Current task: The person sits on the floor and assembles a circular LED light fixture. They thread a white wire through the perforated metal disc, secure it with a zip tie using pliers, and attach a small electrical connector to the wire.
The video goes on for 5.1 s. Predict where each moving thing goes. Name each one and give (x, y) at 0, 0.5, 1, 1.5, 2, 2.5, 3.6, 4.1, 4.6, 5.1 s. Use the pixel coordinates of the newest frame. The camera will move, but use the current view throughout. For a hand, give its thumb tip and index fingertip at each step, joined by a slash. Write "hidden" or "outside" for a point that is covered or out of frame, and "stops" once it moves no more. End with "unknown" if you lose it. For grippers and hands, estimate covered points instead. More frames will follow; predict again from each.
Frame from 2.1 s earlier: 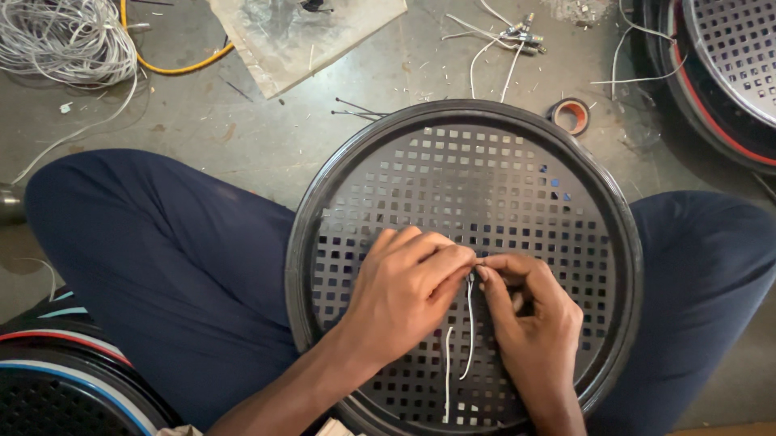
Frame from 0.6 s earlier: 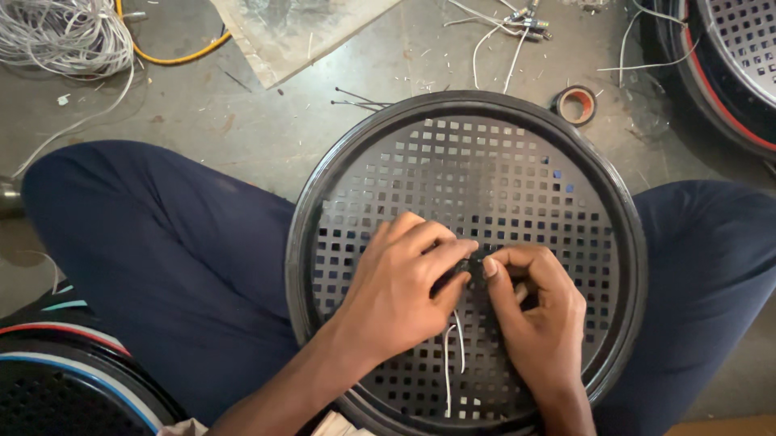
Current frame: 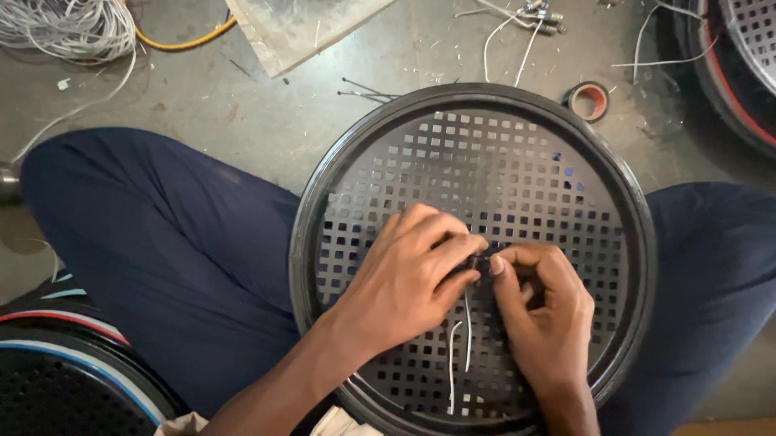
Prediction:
right hand: (499, 262)/(507, 259) (497, 262)/(505, 254) (497, 264)/(502, 255) (499, 260)/(504, 252) (498, 264)/(501, 252) (490, 266)/(495, 256) (497, 276)/(501, 266) (485, 274)/(494, 253) (491, 266)/(497, 253) (489, 264)/(494, 259)

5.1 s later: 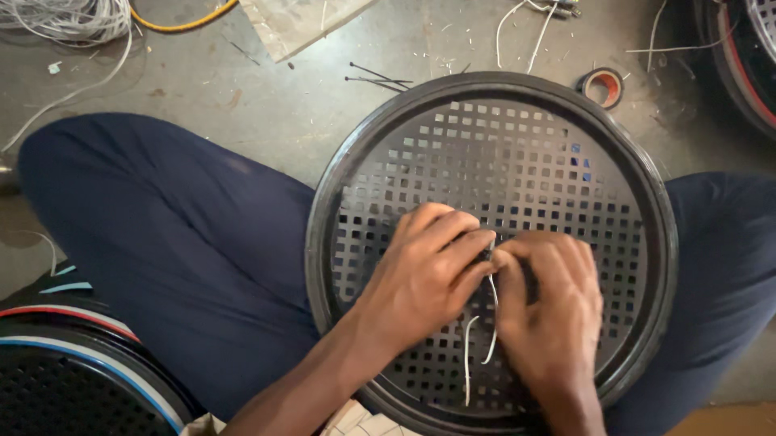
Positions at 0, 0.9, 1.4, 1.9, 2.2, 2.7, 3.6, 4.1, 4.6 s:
short white wire: (467, 360) (467, 360) (467, 360) (484, 364) (484, 363) (477, 357) (476, 358) (480, 347) (480, 342)
black zip tie: (495, 248) (508, 255) (513, 255) stops
left hand: (489, 270)/(491, 236) (492, 274)/(494, 237) (492, 273)/(493, 238) (492, 271)/(494, 239) (490, 271)/(494, 237) (489, 270)/(491, 237) (475, 317)/(472, 309) stops
right hand: (510, 256)/(515, 250) (530, 262)/(536, 255) (537, 282)/(551, 273) (490, 318)/(505, 311) (488, 310)/(509, 308) (477, 303)/(495, 309) (486, 346)/(505, 342) (484, 345)/(504, 341) (479, 336)/(500, 332)

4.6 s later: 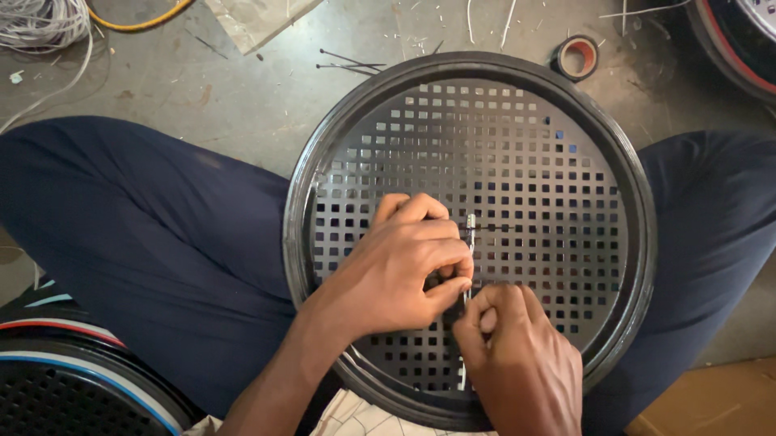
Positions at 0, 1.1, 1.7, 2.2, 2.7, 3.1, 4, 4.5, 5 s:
white wire with connector: (470, 276) (471, 292) (471, 294) (470, 294) (473, 293) (470, 298) (472, 293) (468, 294) (464, 286)
short white wire: (464, 317) (465, 327) (465, 330) (465, 329) (465, 331) (464, 337) (465, 337) (463, 340) (462, 342)
left hand: (456, 285)/(455, 281) (464, 282)/(455, 281) (464, 281)/(455, 281) (463, 281)/(454, 279) (466, 278)/(456, 278) (469, 284)/(458, 282) (474, 286)/(463, 284) (469, 285)/(458, 283) (468, 283)/(459, 281)
right hand: (465, 312)/(485, 307) (470, 334)/(484, 329) (466, 344)/(483, 336) (463, 349)/(482, 340) (471, 356)/(491, 340) (476, 354)/(489, 336) (471, 343)/(484, 331) (479, 340)/(488, 334) (471, 330)/(483, 324)

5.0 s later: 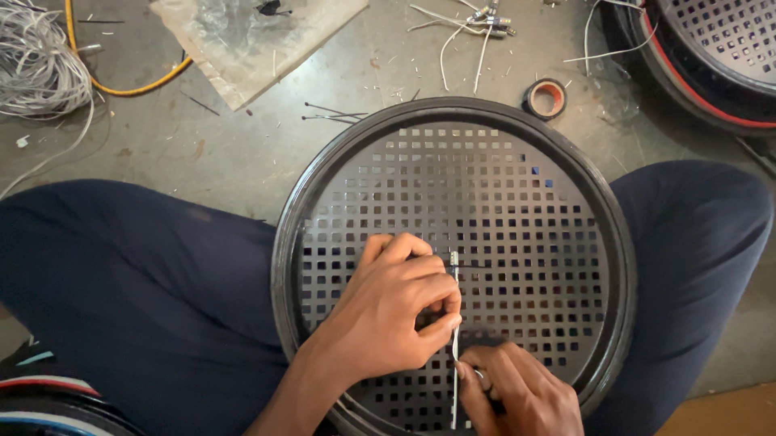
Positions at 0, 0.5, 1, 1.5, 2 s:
short white wire: (455, 378) (454, 378) (450, 369) (448, 348) (445, 339)
left hand: (452, 319)/(443, 317) (453, 319)/(443, 314) (455, 318)/(443, 312) (455, 313)/(440, 309) (365, 190)/(344, 188)
right hand: (461, 366)/(472, 359) (461, 368)/(470, 361) (456, 366)/(471, 360) (481, 314)/(489, 324) (473, 297)/(488, 315)

